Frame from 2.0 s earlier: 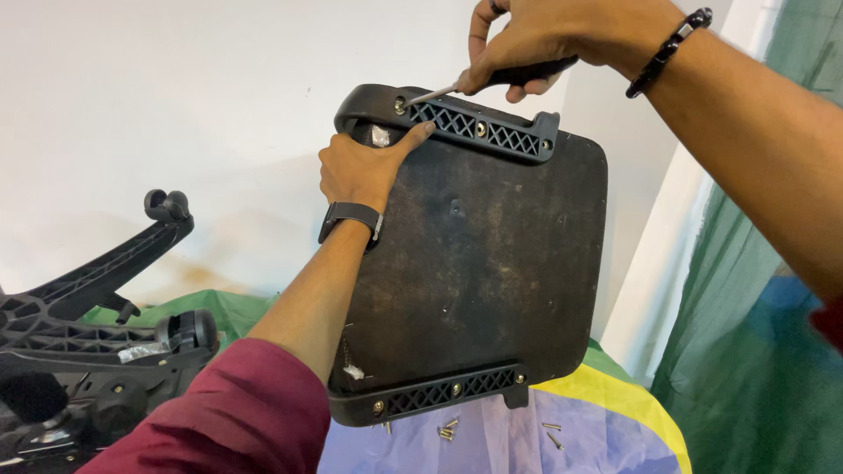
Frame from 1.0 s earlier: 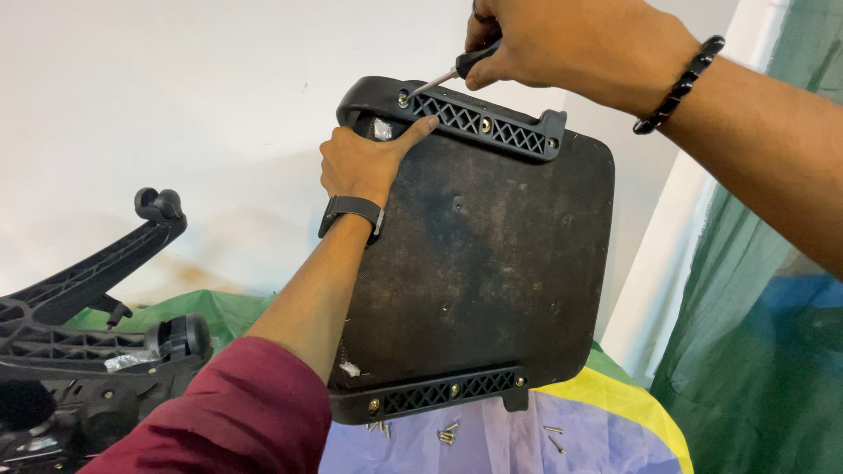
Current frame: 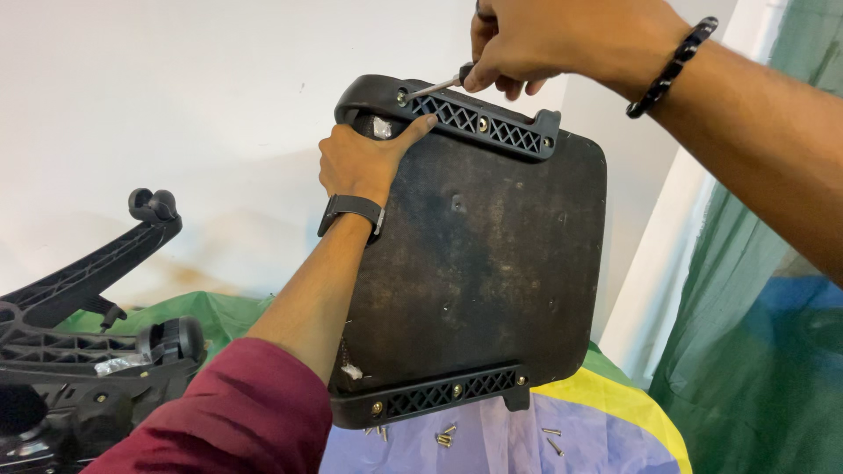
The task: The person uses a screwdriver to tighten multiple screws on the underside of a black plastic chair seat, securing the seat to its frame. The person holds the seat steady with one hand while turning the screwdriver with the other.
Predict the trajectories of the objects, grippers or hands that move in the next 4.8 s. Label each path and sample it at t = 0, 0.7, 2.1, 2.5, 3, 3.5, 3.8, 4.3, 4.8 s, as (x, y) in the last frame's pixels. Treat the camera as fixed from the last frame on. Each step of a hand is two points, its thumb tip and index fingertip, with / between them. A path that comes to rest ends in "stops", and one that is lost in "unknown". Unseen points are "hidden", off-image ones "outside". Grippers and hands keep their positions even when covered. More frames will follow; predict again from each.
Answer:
black chair seat with armrests: (468, 255) (473, 251) (472, 258) (468, 242) (443, 246) (392, 243) (396, 251) (399, 270) (391, 269)
black-handled screwdriver: (469, 74) (489, 71) (484, 94) (589, 225) (602, 387) (596, 257) (562, 152) (505, 134) (498, 138)
metal screw: (402, 96) (403, 94) (385, 109) (262, 412) stops
left hand: (434, 127)/(385, 157) (436, 123)/(384, 147) (419, 136)/(379, 162) (399, 145)/(364, 170) (343, 162)/(311, 188) (203, 240)/(206, 272) (237, 330)/(266, 359) (266, 380)/(312, 410) (279, 410)/(319, 453)
right hand: (473, 76)/(492, 67) (459, 75)/(487, 70) (453, 74)/(480, 121) (558, 204)/(578, 234) (612, 329)/(601, 360) (562, 240)/(569, 251) (523, 161)/(549, 158) (478, 157)/(499, 146) (475, 159)/(492, 152)

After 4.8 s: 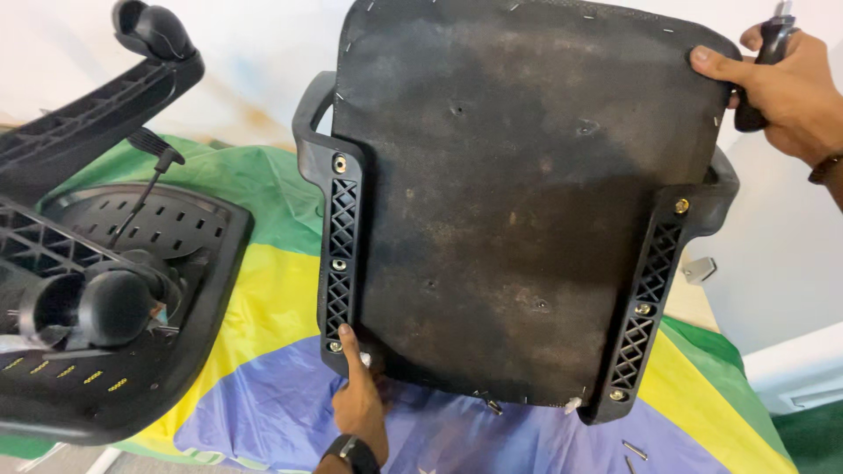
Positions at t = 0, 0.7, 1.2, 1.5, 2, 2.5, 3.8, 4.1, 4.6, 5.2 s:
black chair seat with armrests: (514, 208) (480, 213) (472, 215) stops
black-handled screwdriver: (774, 37) (686, 261) (359, 443) (332, 439) (342, 438) (334, 427) (347, 430) (343, 425) (333, 436) (341, 429)
metal screw: (335, 346) (335, 346) (335, 346) (328, 362) (337, 362) (331, 366) (342, 359) stops
left hand: (346, 332)/(378, 376) (358, 226)/(368, 226) (380, 227)/(382, 222) (380, 231)/(386, 227) (381, 232)/(387, 226) (381, 236)/(386, 231) (378, 231)/(386, 228) (373, 231)/(383, 226) (377, 233)/(386, 227) (374, 233)/(381, 233)
right hand: (707, 66)/(742, 59) (656, 268)/(654, 294) (348, 455)/outside (328, 445)/(322, 471) (342, 440)/(329, 460) (324, 435)/(319, 459) (340, 445)/(335, 456) (328, 440)/(352, 460) (342, 432)/(320, 451) (328, 447)/outside

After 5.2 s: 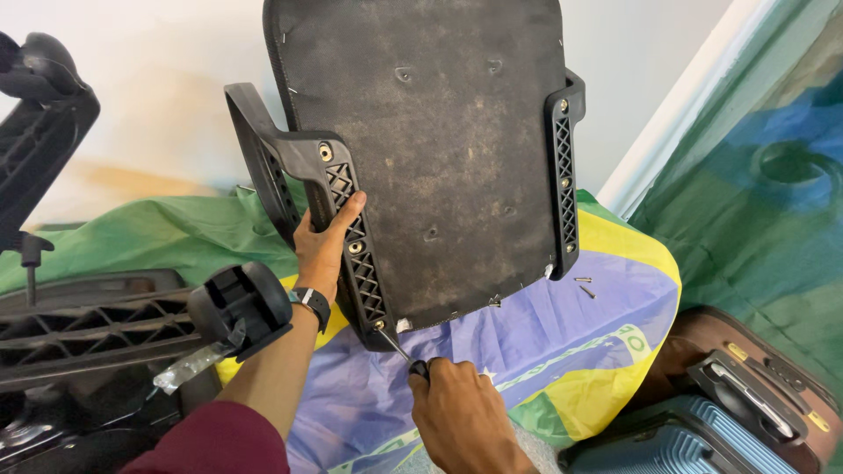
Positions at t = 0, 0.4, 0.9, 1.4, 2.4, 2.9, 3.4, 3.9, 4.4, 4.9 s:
black-handled screwdriver: (418, 367) (409, 369) (415, 377) (410, 378) (569, 349) (602, 291) (583, 288) (574, 290) (600, 285) (516, 258)
metal screw: (582, 279) (582, 279) (582, 279) (582, 279) (582, 279) (582, 279) (582, 279) (584, 286) (609, 275) (524, 251)
left hand: (359, 200)/(350, 204) (356, 200)/(348, 203) (357, 201)/(349, 204) (358, 202)/(348, 203) (387, 246)/(336, 242) (519, 358)/(477, 308) (519, 356)/(499, 309) (538, 343)/(510, 295) (520, 344)/(508, 310) (341, 300)/(305, 296)
right hand: (420, 383)/(441, 397) (410, 378)/(420, 406) (418, 374)/(412, 405) (412, 365)/(401, 405) (541, 347)/(556, 374) (585, 290)/(583, 311) (571, 295)/(575, 303) (566, 302)/(569, 298) (582, 288)/(584, 294) (490, 269)/(488, 277)

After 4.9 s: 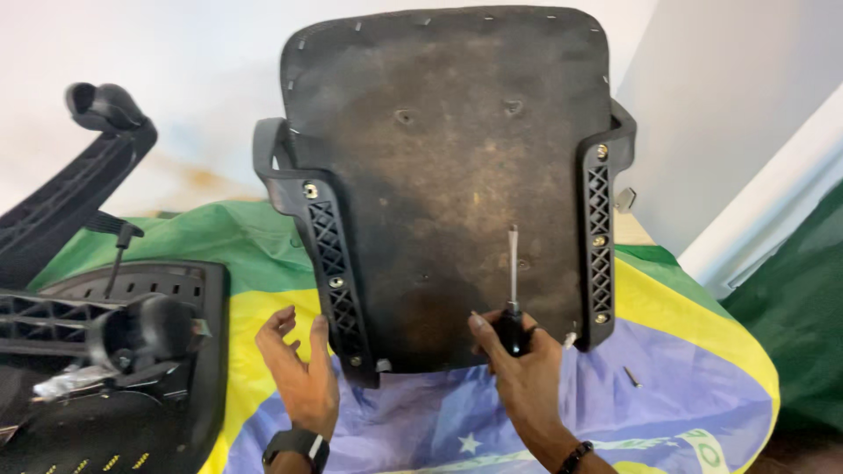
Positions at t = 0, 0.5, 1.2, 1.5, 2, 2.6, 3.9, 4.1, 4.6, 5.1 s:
black chair seat with armrests: (452, 195) (447, 201) (453, 203) (444, 215) (455, 215) (454, 214) (448, 209) (445, 209) (441, 212) (417, 211)
black-handled screwdriver: (512, 313) (382, 283) (384, 282) (377, 209) (364, 187) (361, 181) (361, 231) (338, 220) (320, 214) (292, 201)
metal screw: (474, 315) (305, 285) (306, 286) (305, 215) (300, 191) (298, 190) (242, 190) (200, 194) (175, 193) (128, 189)
left hand: (321, 324)/(294, 313) (328, 269)/(345, 259) (332, 253)/(347, 254) (321, 207)/(336, 210) (324, 201)/(340, 205) (325, 202)/(342, 207) (330, 204)/(338, 205) (330, 202)/(335, 204) (326, 204)/(337, 204) (316, 202)/(330, 198)
right hand: (477, 321)/(480, 328) (353, 292)/(353, 289) (353, 291)/(353, 293) (347, 223)/(347, 222) (337, 199)/(335, 200) (336, 194)/(333, 200) (363, 249)/(380, 247) (334, 229)/(358, 242) (325, 215)/(357, 240) (295, 205)/(318, 197)

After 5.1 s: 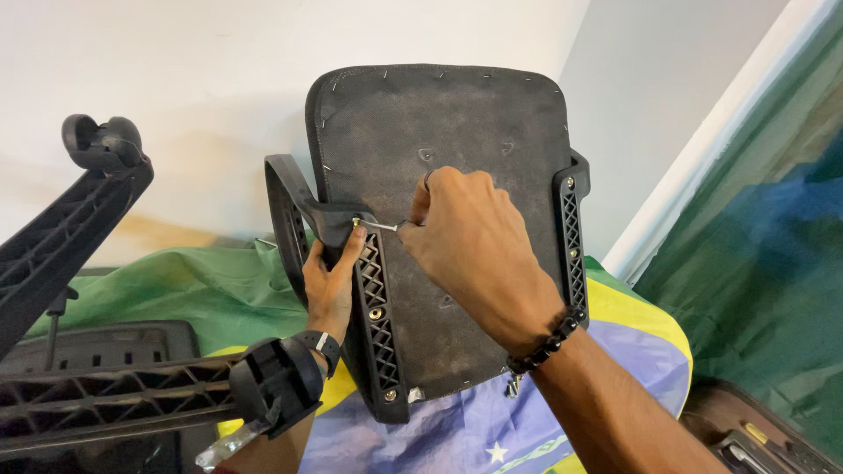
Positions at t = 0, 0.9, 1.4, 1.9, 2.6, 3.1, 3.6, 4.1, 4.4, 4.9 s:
black-handled screwdriver: (402, 229) (412, 236) (403, 241) (402, 246) (406, 244) (402, 245) (402, 246) (414, 251) (410, 245) (400, 241)
left hand: (359, 232)/(355, 228) (367, 238)/(357, 237) (363, 238)/(353, 235) (368, 240)/(353, 238) stops
right hand: (410, 232)/(425, 224) (416, 237)/(432, 223) (408, 243)/(432, 235) (399, 234)/(440, 255) (396, 250)/(438, 256) (403, 243)/(431, 268) (407, 246)/(431, 263) (417, 269)/(440, 257) (416, 257)/(426, 238) (410, 252)/(417, 235)

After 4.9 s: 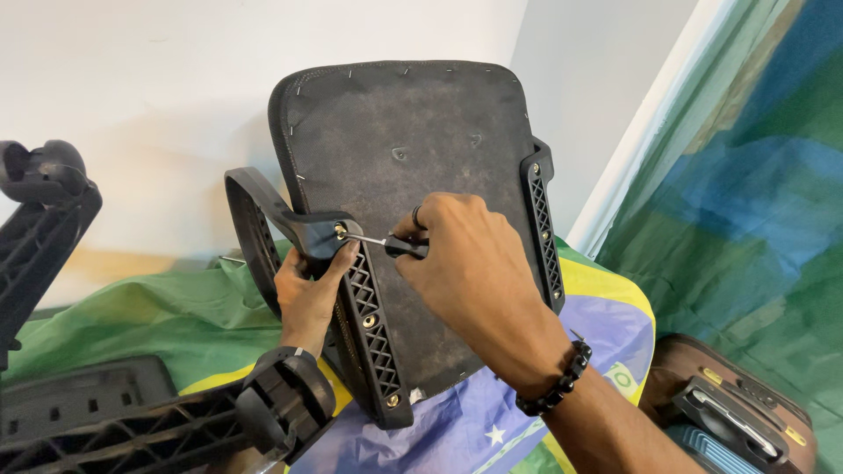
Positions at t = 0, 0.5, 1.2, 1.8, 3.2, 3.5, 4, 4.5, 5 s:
right hand: (408, 255)/(411, 237) (392, 233)/(428, 249) (403, 241)/(436, 255) (397, 243)/(431, 259) (393, 267)/(421, 247) (394, 247)/(414, 259) (400, 252)/(426, 253) (396, 260)/(430, 262) (408, 266)/(419, 263)

